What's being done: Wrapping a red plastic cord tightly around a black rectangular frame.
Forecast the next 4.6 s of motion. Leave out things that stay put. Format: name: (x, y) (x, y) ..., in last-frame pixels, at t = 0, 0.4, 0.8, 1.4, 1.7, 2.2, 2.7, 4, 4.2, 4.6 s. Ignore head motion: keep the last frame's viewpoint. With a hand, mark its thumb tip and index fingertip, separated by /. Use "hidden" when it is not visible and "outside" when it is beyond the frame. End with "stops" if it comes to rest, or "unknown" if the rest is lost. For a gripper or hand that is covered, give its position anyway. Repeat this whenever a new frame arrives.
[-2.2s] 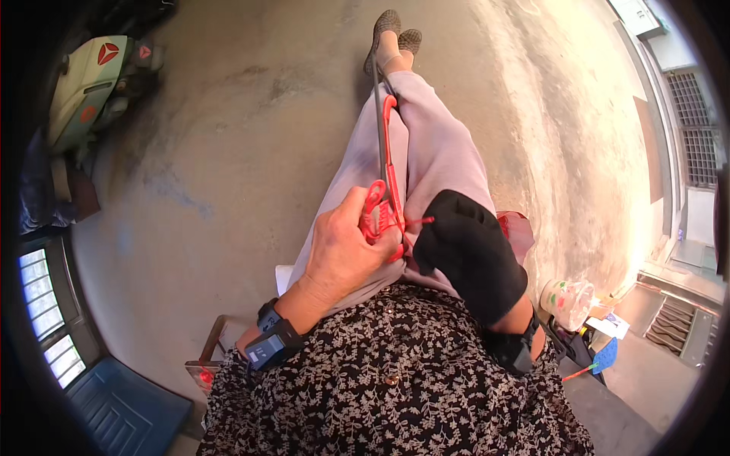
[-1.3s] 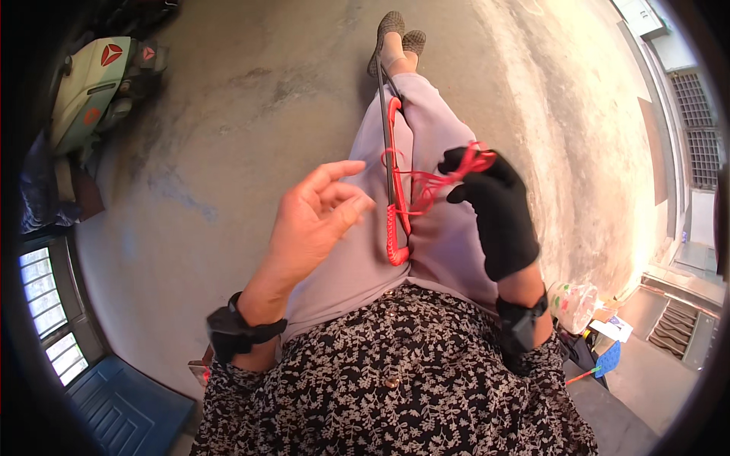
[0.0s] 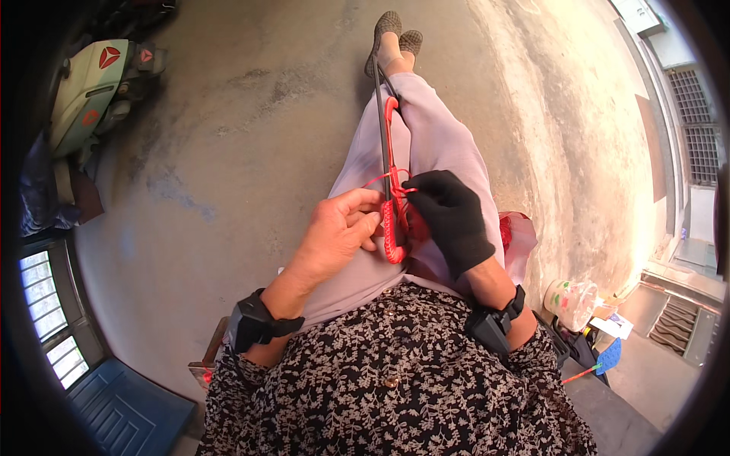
red plastic cord: (399, 189) (323, 189) (271, 199) (361, 207) (376, 192) (477, 235) (491, 204) (308, 187) (386, 193) (363, 214)
left hand: (377, 213)/(384, 195) (314, 179)/(323, 174) (245, 179)/(255, 177) (361, 216)/(353, 193) (369, 207)/(367, 180) (374, 203)/(408, 189) (327, 239)/(340, 239) (315, 185)/(315, 178) (389, 212)/(379, 199) (373, 172)/(375, 199)
right hand: (414, 195)/(414, 187) (412, 183)/(422, 157) (406, 185)/(396, 195) (442, 173)/(440, 156) (391, 209)/(387, 204) (491, 199)/(473, 201) (524, 164)/(523, 162) (434, 190)/(424, 201) (427, 197)/(418, 206) (429, 155)/(421, 163)

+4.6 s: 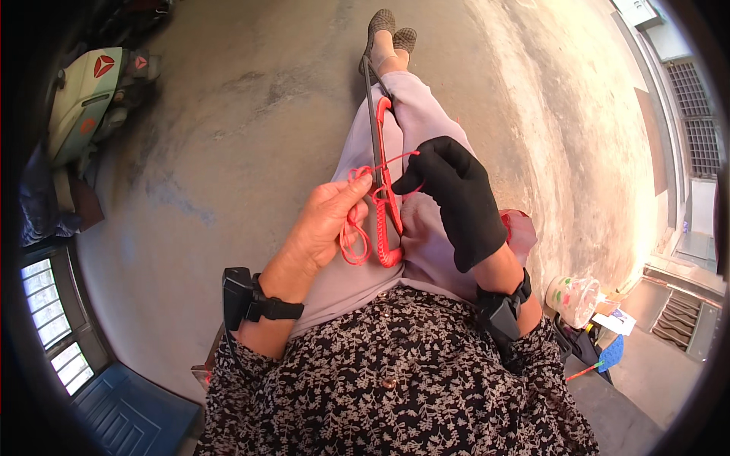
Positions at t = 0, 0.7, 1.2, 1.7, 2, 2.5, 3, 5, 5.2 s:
black rectangular frame partly wrapped in red: (379, 166) (379, 166) (379, 166) (379, 166) (379, 170) (377, 169) (376, 183) (370, 178) (370, 178)
red plastic cord: (356, 217) (337, 215) (391, 196) (454, 203) (382, 244) (389, 240) (391, 267) (340, 236) (322, 226)
left hand: (366, 174)/(369, 201) (329, 196)/(338, 183) (367, 206)/(361, 164) (301, 187)/(345, 186) (316, 243)/(333, 243) (366, 192)/(377, 210) (379, 234)/(385, 246) (322, 226)/(338, 226) (311, 228)/(322, 222)
right hand: (422, 156)/(414, 163) (443, 169)/(441, 156) (401, 192)/(401, 189) (465, 215)/(446, 202) (375, 261)/(387, 252) (372, 274)/(382, 251) (379, 301)/(379, 269) (420, 198)/(415, 180) (414, 204)/(410, 185)

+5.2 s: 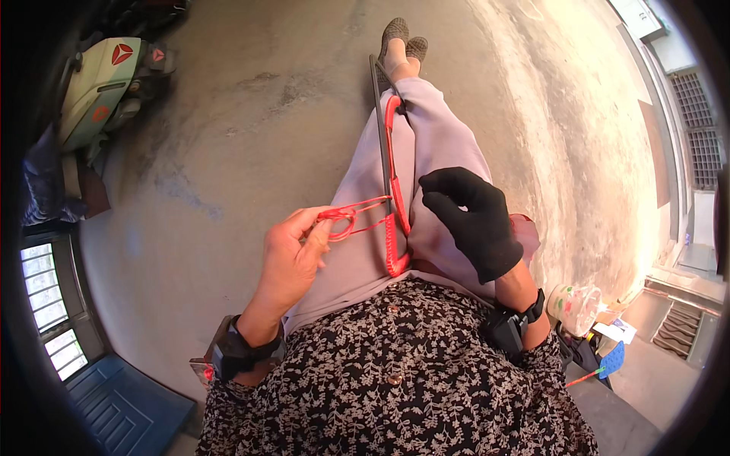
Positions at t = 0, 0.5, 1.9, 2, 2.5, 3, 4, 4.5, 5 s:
red plastic cord: (341, 219) (329, 210) (321, 182) (356, 189) (476, 215) (424, 249) (346, 203) (220, 187) (378, 209)
left hand: (330, 220)/(340, 216) (299, 201)/(316, 192) (337, 191)/(332, 188) (355, 201)/(347, 195) (377, 226)/(397, 203) (341, 240)/(357, 246) (335, 187)/(341, 188) (139, 178)/(156, 161) (375, 222)/(369, 206)
right hand: (429, 201)/(425, 183) (396, 193)/(402, 151) (446, 188)/(442, 176) (410, 214)/(405, 208) (473, 173)/(453, 177) (464, 191)/(446, 199) (429, 189)/(435, 164) (431, 197)/(413, 201) (479, 220)/(462, 220)

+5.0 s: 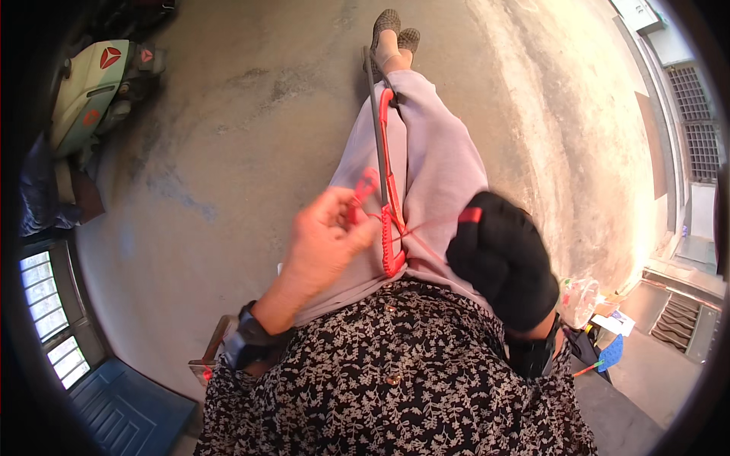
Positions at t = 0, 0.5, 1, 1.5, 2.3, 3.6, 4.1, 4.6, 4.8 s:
red plastic cord: (371, 207) (389, 192) (517, 295) (412, 271) (344, 201) (379, 191) (493, 304) (370, 277) (395, 241)
left hand: (368, 220)/(362, 204) (371, 223)/(375, 210) (307, 191)/(368, 172) (292, 290)/(306, 295) (316, 182)/(330, 182) (352, 207)/(357, 199) (357, 208)/(395, 189) (316, 267)/(330, 274) (307, 230)/(329, 230)
right hand: (476, 219)/(458, 218) (399, 210)/(396, 205) (450, 174)/(435, 183) (400, 231)/(396, 235) (410, 193)/(417, 169) (398, 210)/(398, 204) (463, 149)/(447, 159) (393, 224)/(393, 231) (434, 194)/(431, 202)

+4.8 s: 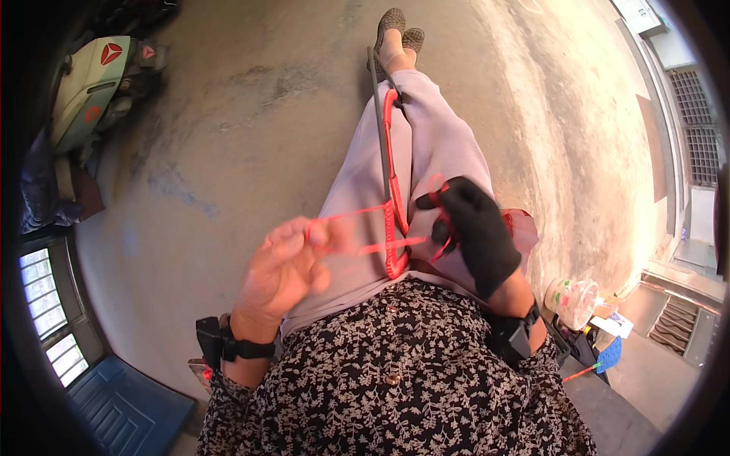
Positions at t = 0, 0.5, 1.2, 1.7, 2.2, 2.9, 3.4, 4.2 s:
red plastic cord: (399, 243) (382, 194) (380, 205) (366, 208) (407, 189) (419, 235) (458, 247) (403, 206)
left hand: (311, 232)/(333, 232) (367, 205)/(374, 200) (348, 216)/(344, 194) (353, 210)/(351, 196) (373, 207)/(372, 200) (337, 226)/(352, 231) (332, 235)/(337, 250) (387, 219)/(389, 205)
right hand: (437, 196)/(435, 204) (409, 200)/(408, 192) (446, 189)/(432, 197) (456, 166)/(451, 156) (429, 191)/(427, 191) (463, 188)/(452, 188) (553, 210)/(556, 211) (422, 206)/(416, 201)

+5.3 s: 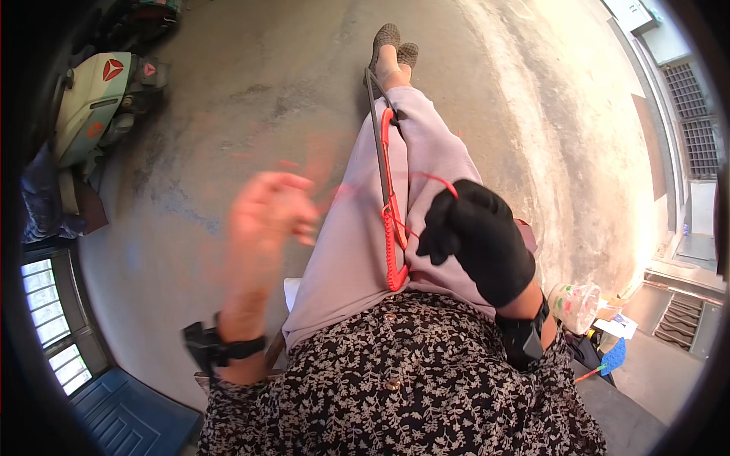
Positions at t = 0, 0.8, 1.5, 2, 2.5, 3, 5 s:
red plastic cord: (371, 177) (379, 203) (452, 287) (392, 275) (373, 203) (290, 235) (422, 241)
left hand: (290, 192)/(297, 186) (371, 225)/(372, 206) (286, 189)/(345, 180) (287, 281)/(303, 287) (367, 228)/(379, 217) (222, 195)/(250, 187) (328, 225)/(350, 216)
right hand: (449, 205)/(429, 220) (389, 220)/(394, 216) (447, 227)/(441, 238) (399, 242)/(397, 247) (386, 228)/(388, 214) (382, 199)/(391, 161) (449, 211)/(442, 217)

